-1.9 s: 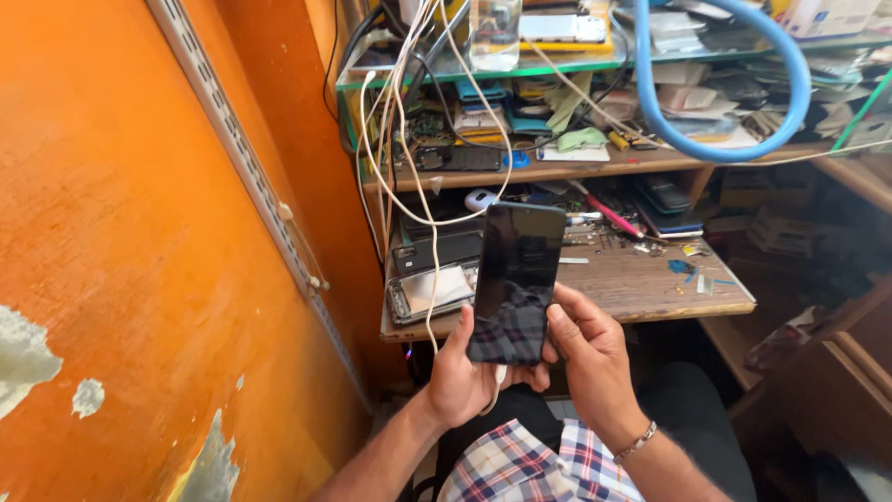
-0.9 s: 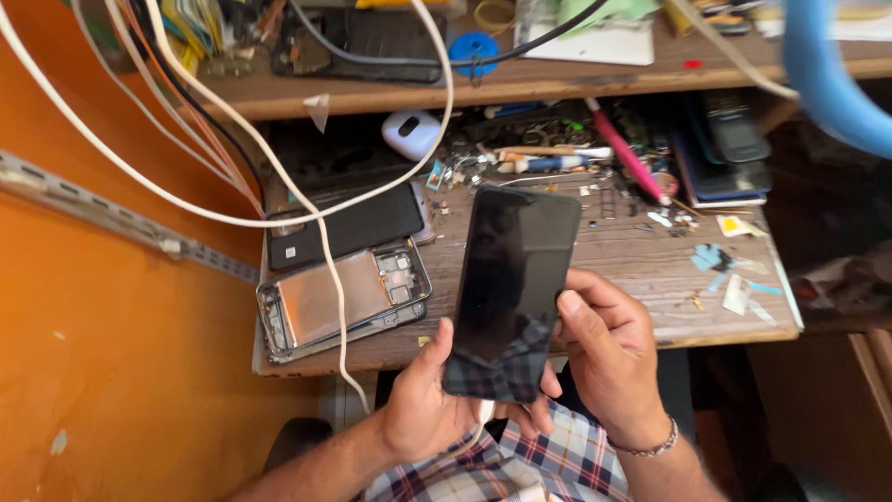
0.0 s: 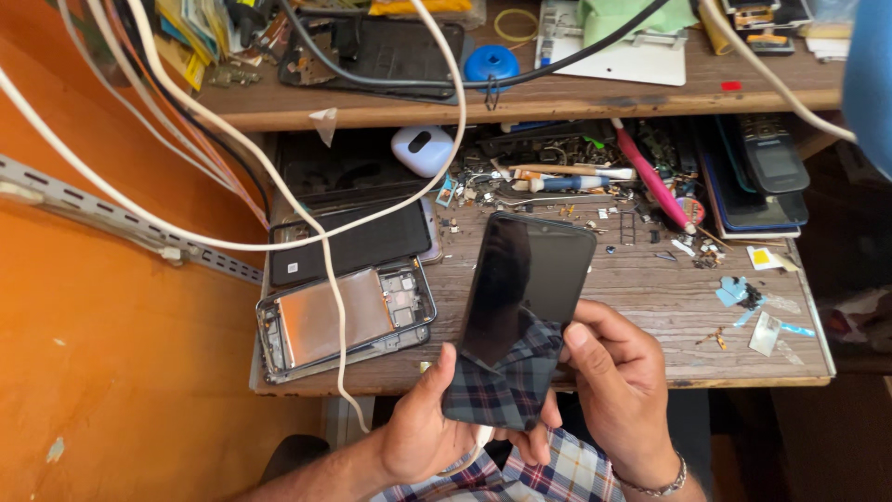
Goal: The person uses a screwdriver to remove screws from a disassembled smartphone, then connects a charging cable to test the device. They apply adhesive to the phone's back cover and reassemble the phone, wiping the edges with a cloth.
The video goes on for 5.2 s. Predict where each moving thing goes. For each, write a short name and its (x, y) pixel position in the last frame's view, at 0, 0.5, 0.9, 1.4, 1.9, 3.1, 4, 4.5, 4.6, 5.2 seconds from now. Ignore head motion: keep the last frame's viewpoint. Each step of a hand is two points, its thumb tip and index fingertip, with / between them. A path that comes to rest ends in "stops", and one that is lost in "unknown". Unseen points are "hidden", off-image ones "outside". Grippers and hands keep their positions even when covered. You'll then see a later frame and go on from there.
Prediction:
black smartphone with exposed battery: (520, 321) (523, 315) (533, 324) (530, 339) (462, 373) (562, 333) (569, 316) stops
white charging cable: (332, 279) (338, 297) (336, 296) (317, 293) (280, 310) (293, 225) (231, 144) stops
left hand: (439, 338)/(545, 381) (439, 340)/(547, 382) (454, 345)/(553, 383) (442, 465)/(426, 429) (380, 488)/(363, 471) (277, 381)/(275, 360) (341, 405)/(342, 403) (366, 408)/(363, 403) (372, 410)/(367, 403) (511, 457)/(499, 363)
right hand: (578, 333)/(554, 309) (580, 327)/(553, 304) (558, 339)/(534, 319) (552, 381)/(529, 350) (490, 422)/(488, 441) (561, 389)/(537, 337) outside outside outside (530, 443)/(514, 415)

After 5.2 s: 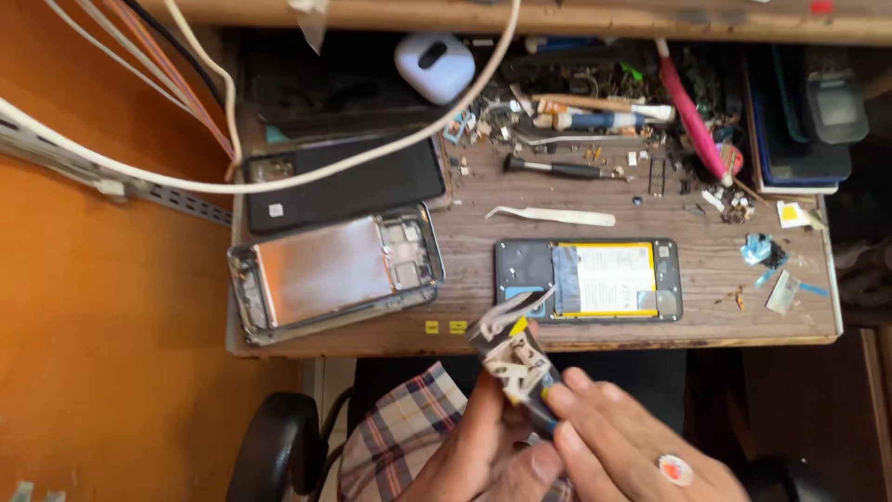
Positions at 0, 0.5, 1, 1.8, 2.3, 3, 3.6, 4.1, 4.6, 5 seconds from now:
black and yellow glue tube: (519, 360) (618, 434) (636, 406) (618, 399) (640, 326) (586, 315) (582, 308) (580, 294) (580, 274) (579, 260)
small black glue cap: hidden hidden (557, 406) (510, 395) hidden hidden hidden hidden hidden hidden
left hand: (546, 449)/(526, 337) (595, 463)/(582, 402) (541, 440)/(541, 391) (519, 421)/(503, 374) (514, 383)/(497, 384) (542, 419)/(518, 394) (539, 418)/(516, 391) (537, 416)/(511, 393) (535, 421)/(512, 396) (526, 419)/(509, 399)
right hand: (569, 438)/(555, 409) (659, 460)/(612, 391) (631, 425)/(631, 395) (610, 424)/(608, 380) (636, 341)/(626, 299) (635, 322)/(579, 293) (631, 314)/(579, 285) (630, 308)/(578, 267) (627, 282)/(584, 253) (617, 269)/(582, 239)

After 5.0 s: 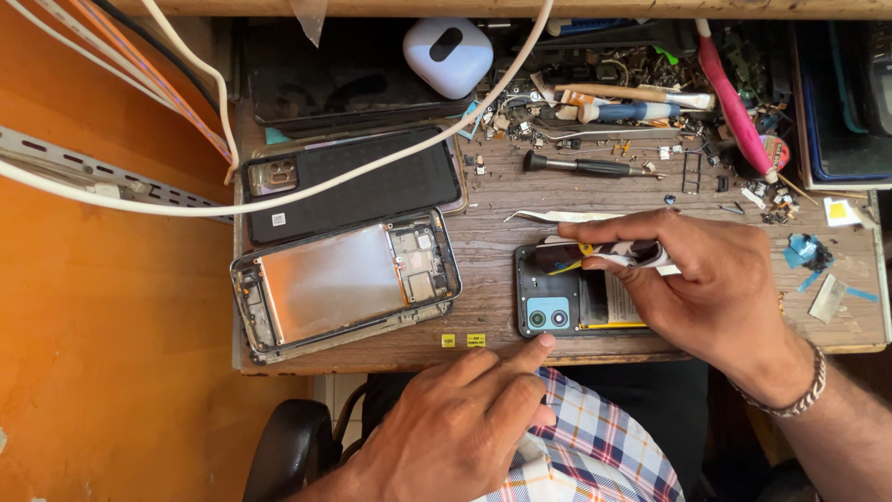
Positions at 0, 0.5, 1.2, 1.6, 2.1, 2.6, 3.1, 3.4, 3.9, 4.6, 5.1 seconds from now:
black and yellow glue tube: (596, 255) (609, 245) (645, 244) (661, 245) (677, 245) (693, 240) (722, 240) (745, 241) (782, 249) (816, 255) (826, 273)
left hand: (539, 423)/(521, 403) (529, 419)/(520, 398) (538, 418)/(512, 402) (530, 411)/(514, 398) (529, 408)/(509, 394) (520, 402)/(507, 389) (519, 399)/(506, 387) (516, 396)/(505, 385) (516, 395)/(502, 380) (521, 391)/(502, 377) (523, 387)/(506, 374)
right hand: (638, 265)/(601, 232) (615, 246)/(606, 224) (653, 246)/(648, 225) (668, 248)/(663, 223) (690, 247)/(677, 222) (696, 241)/(696, 219) (711, 240)/(722, 218) (733, 239)/(746, 222) (766, 241)/(784, 221) (801, 243)/(821, 227) (810, 265)/(833, 250)

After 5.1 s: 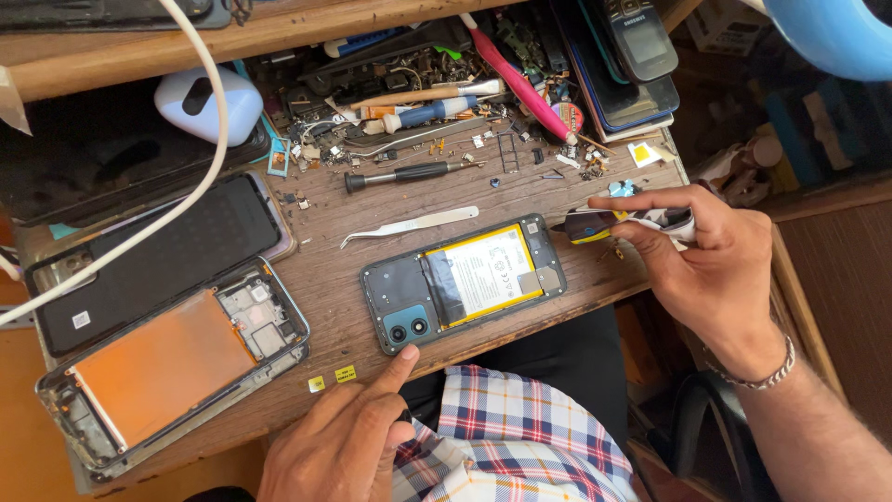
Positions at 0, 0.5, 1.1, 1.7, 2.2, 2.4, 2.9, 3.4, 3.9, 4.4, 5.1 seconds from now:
black and yellow glue tube: (627, 223) (639, 247) (646, 270) (639, 284) (620, 289) (613, 292) (595, 295) (573, 304) (554, 311) (533, 317) (502, 323)
small black glue cap: (404, 416) (403, 413) (401, 414) (394, 419) (380, 417) (379, 415) (369, 405) (373, 405) hidden hidden hidden
left hand: (410, 419)/(390, 411) (407, 416)/(386, 413) (403, 415)/(384, 413) (402, 415)/(380, 414) (385, 414)/(370, 410) (380, 405)/(367, 410) (369, 399)/(361, 399) (376, 397)/(363, 401) (391, 410)/(375, 392) (394, 415)/(378, 386) (393, 415)/(373, 374)
right hand: (613, 220)/(625, 201) (628, 241)/(636, 223) (635, 265)/(639, 247) (627, 279)/(638, 262) (612, 284)/(615, 269) (607, 289)/(609, 274) (587, 295)/(588, 275) (571, 303)/(564, 283) (549, 310)/(548, 292) (532, 315)/(525, 299) (539, 321)/(493, 302)

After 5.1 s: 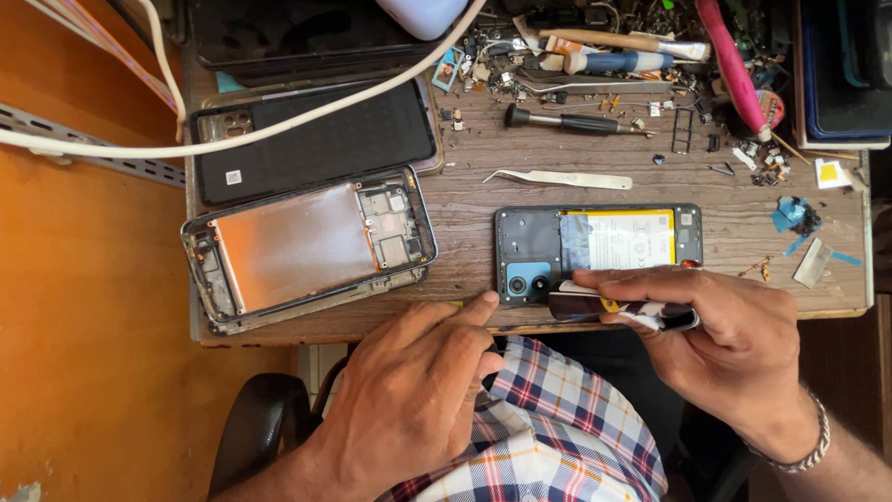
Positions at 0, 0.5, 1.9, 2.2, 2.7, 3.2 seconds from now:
black and yellow glue tube: (620, 308) (600, 306) (680, 288) (652, 293) (637, 298) (633, 300)
left hand: (495, 362)/(487, 316) (493, 363)/(476, 347) (507, 365)/(500, 319) (525, 371)/(517, 319) (522, 371)/(518, 321) (518, 368)/(512, 318)
right hand: (659, 318)/(623, 285) (636, 314)/(598, 281) (678, 303)/(679, 258) (654, 311)/(646, 264) (638, 315)/(633, 268) (633, 318)/(629, 271)

